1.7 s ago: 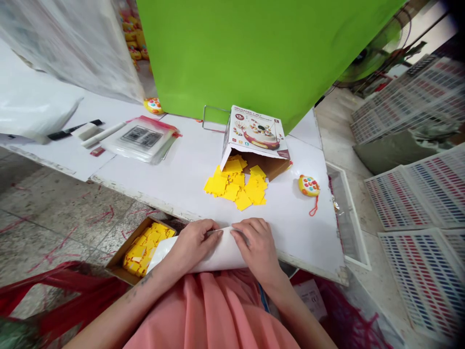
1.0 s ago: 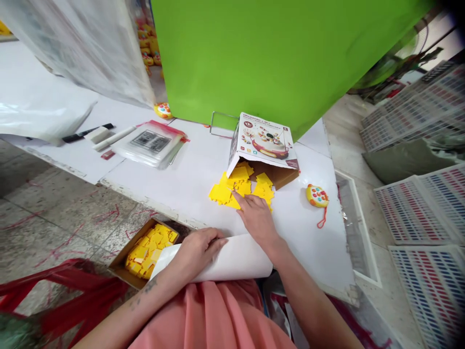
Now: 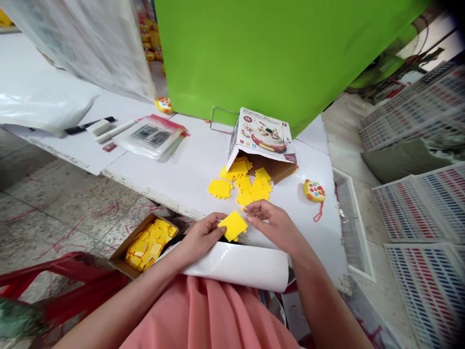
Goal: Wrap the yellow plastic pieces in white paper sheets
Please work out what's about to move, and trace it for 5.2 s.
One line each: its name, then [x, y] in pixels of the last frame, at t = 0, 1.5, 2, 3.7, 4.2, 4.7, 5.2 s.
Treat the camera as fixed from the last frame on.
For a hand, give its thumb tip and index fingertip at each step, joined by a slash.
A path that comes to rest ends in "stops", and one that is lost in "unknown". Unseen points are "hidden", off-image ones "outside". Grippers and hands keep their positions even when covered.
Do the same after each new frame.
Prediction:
white glossy paper sheet: [232, 265] [232, 265] [232, 265] hidden [219, 257] [228, 248] [231, 247]
yellow plastic piece: [233, 226] [230, 234] [232, 236] [156, 236] hidden hidden hidden
right hand: [250, 218]/[246, 209] [236, 221]/[237, 223] [236, 223]/[238, 224] [212, 233]/[201, 205] [241, 236]/[232, 226] [242, 229]/[235, 226] [249, 215]/[242, 201]

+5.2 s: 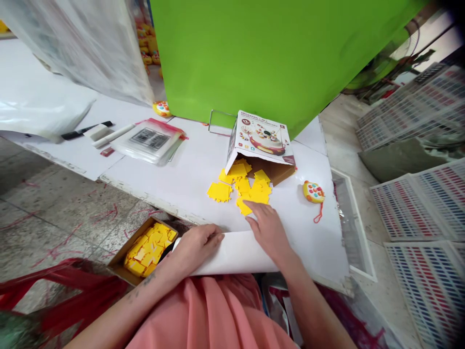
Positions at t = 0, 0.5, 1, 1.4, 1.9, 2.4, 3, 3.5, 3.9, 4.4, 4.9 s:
white glossy paper sheet: [231, 253] [235, 260] [232, 268] [232, 268] [232, 268] [232, 268] [232, 268] [232, 268] [232, 268] [232, 268] [230, 264]
yellow plastic piece: [245, 206] [245, 206] [236, 233] [232, 229] [233, 234] [232, 235] [231, 236] [230, 236] [232, 236] [236, 232] hidden
left hand: [221, 235]/[219, 244] [223, 234]/[227, 237] [227, 230]/[226, 227] [229, 230]/[225, 224] [228, 233]/[228, 224] [228, 235]/[226, 226] [228, 232]/[226, 228] [228, 231]/[224, 231] [228, 231]/[225, 232] [227, 230]/[226, 228] unknown
right hand: [249, 218]/[242, 205] [252, 213]/[237, 191] [247, 238]/[219, 216] [253, 222]/[248, 199] [245, 227]/[244, 230] [242, 228]/[241, 230] [241, 228]/[241, 230] [238, 228]/[238, 229] [242, 228]/[241, 221] [249, 222]/[243, 210] [206, 235]/[200, 212]

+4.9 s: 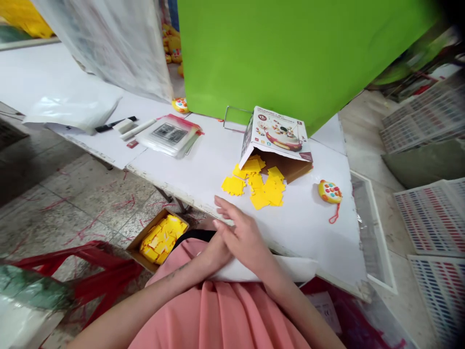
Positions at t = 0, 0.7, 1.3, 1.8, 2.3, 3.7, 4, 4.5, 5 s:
white glossy paper sheet: [247, 248] [244, 245] [237, 242] [243, 245] [244, 247] [245, 260] stops
right hand: [223, 222]/[218, 200] [253, 230]/[248, 225] [247, 232]/[241, 231] [228, 193]/[229, 172] [247, 190]/[240, 172] [250, 220]/[250, 223] stops

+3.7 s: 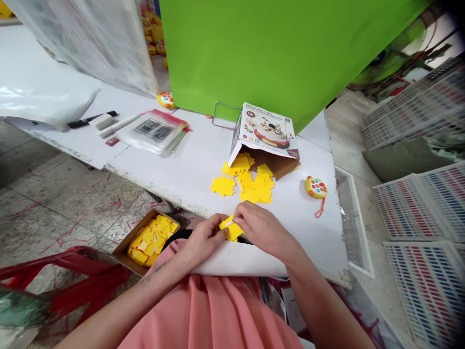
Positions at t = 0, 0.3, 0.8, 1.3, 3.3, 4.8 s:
white glossy paper sheet: [234, 259] [234, 259] [234, 259] [234, 259] [241, 270] [245, 246]
left hand: [226, 231]/[233, 221] [226, 231]/[233, 221] [228, 230]/[234, 222] [227, 225]/[230, 227] [227, 238]/[233, 238] [230, 219]/[228, 221]

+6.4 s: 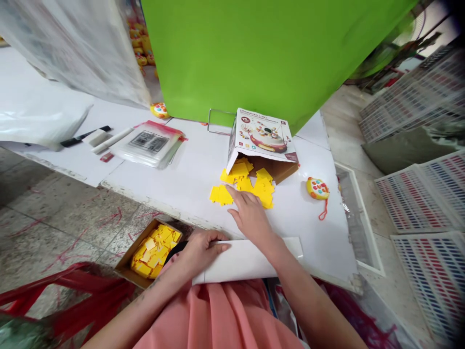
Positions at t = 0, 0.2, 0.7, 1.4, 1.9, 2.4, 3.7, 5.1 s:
white glossy paper sheet: [243, 260] [240, 262] [244, 276] [244, 276] [244, 276] [244, 276] [244, 276] [234, 267]
yellow plastic piece: [222, 195] [220, 198] [235, 215] [232, 237] [232, 240] [233, 242] [234, 242] hidden
left hand: [229, 245]/[230, 245] [226, 241]/[227, 248] [225, 235]/[224, 220] [232, 242]/[234, 234] [234, 245]/[234, 239] [233, 246]/[235, 240] [230, 241]/[236, 241] [222, 251]/[221, 238]
right hand: [231, 210]/[227, 189] [228, 204]/[219, 184] [248, 213]/[250, 188] [246, 233]/[242, 233] [244, 236]/[242, 240] [241, 234]/[241, 239] [241, 235]/[237, 223] [246, 247]/[239, 245]

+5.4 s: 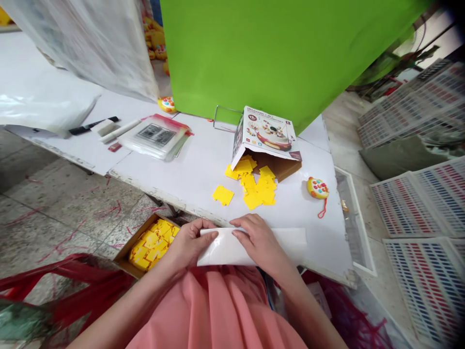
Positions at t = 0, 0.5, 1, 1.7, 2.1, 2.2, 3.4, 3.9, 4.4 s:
white glossy paper sheet: [238, 248] [236, 239] [237, 239] [246, 261] stops
yellow plastic piece: [223, 196] [223, 196] [221, 195] [230, 210] [236, 223] [236, 226] [238, 237] stops
left hand: [219, 233]/[216, 233] [215, 229]/[214, 226] [215, 226]/[216, 227] [230, 225]/[234, 216] [234, 227]/[236, 227] [235, 229]/[236, 226] [236, 234]/[240, 231] [233, 232]/[237, 233] [234, 233]/[238, 235]
right hand: [236, 231]/[230, 226] [224, 228]/[221, 231] [223, 203]/[223, 184] [242, 211]/[250, 190] [247, 230]/[254, 205] [251, 225]/[252, 210] [243, 225]/[243, 228] stops

